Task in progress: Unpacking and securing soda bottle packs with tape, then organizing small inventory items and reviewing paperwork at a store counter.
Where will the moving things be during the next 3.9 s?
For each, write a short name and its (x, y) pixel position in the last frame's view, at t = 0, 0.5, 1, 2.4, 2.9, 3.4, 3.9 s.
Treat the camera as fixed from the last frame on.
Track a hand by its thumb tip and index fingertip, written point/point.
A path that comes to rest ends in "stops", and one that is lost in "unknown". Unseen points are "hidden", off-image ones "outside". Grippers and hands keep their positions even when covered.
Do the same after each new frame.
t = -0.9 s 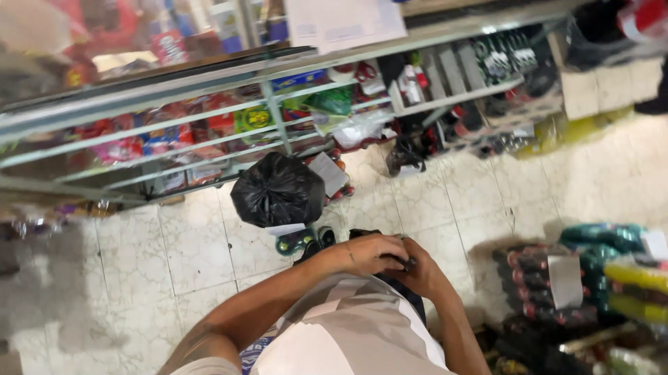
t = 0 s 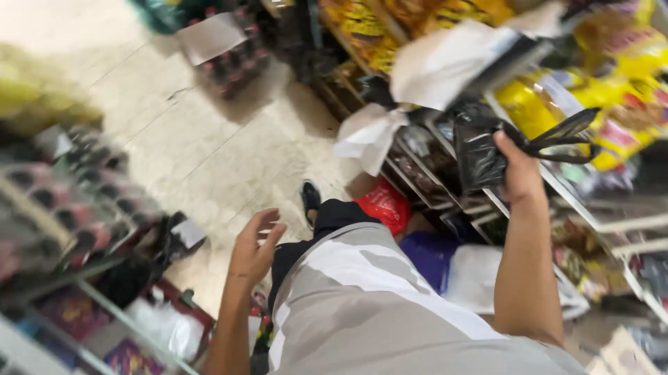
small black plastic bag: (485, 148) (614, 86) hidden hidden hidden hidden hidden
left hand: (284, 224)/(278, 210) (292, 222)/(283, 208) (232, 285)/(225, 275) outside/(117, 336) outside/(38, 105) outside outside
right hand: (485, 121)/(494, 124) (615, 89)/(622, 91) (329, 142)/(336, 105) (35, 30)/(53, 37) outside outside outside

